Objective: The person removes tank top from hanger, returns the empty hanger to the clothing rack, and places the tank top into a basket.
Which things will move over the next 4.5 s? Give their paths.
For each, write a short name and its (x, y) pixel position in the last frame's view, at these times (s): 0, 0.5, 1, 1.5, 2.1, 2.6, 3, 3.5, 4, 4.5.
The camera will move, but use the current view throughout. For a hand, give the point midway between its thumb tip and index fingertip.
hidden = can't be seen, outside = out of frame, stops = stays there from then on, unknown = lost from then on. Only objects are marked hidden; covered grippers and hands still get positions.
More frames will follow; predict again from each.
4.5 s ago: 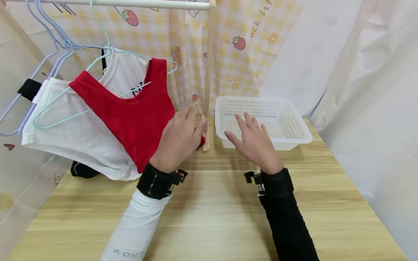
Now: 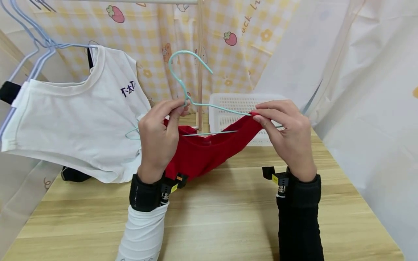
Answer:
red tank top: (206, 152) (208, 145) (205, 159) (201, 163) stops
mint green hanger: (195, 113) (182, 107) (188, 109) (188, 107) (165, 102) (116, 96) (127, 96) (132, 96) (148, 93) hidden
left hand: (182, 102) (164, 101) (171, 103) (170, 102) (146, 96) (95, 96) (105, 95) (112, 97) (132, 91) unknown
right hand: (254, 114) (287, 100) (260, 107) (219, 129) (219, 143) (231, 135) (234, 133) stops

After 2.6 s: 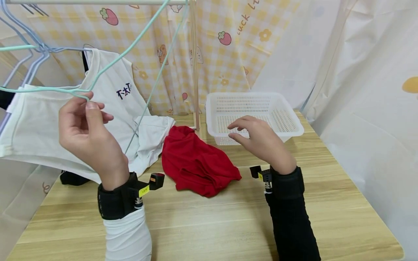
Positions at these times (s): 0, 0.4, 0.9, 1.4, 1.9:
mint green hanger: (110, 98) (120, 98) (126, 98) (143, 94) hidden
left hand: (89, 98) (98, 97) (107, 99) (126, 92) unknown

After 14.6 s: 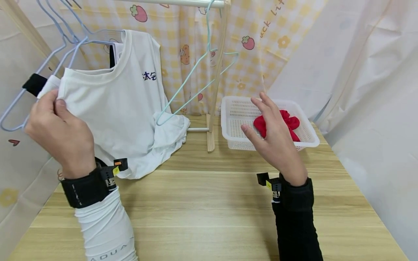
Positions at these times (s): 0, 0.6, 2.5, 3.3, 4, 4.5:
white printed tank top: (114, 110) (116, 116) (191, 160) (239, 160) (232, 171) (234, 171)
blue hanger: (86, 41) (101, 45) (219, 113) (264, 95) (207, 126) (199, 131)
left hand: (55, 91) (29, 92) (98, 105) (172, 114) (194, 120) (196, 130)

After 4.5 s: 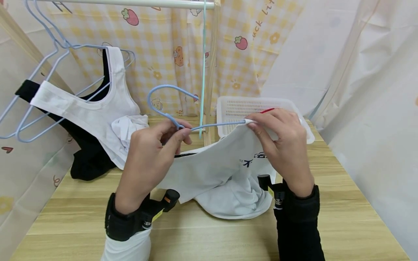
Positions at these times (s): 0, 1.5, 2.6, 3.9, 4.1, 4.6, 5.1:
white printed tank top: (225, 170) (217, 164) (215, 177) (205, 185) stops
blue hanger: (189, 132) (162, 124) (186, 130) (93, 106) (72, 106) (108, 100) (135, 103)
left hand: (187, 131) (157, 122) (175, 125) (61, 101) (42, 99) (89, 93) (122, 100)
right hand: (247, 122) (279, 113) (243, 122) (210, 150) (210, 152) (214, 148) (219, 145)

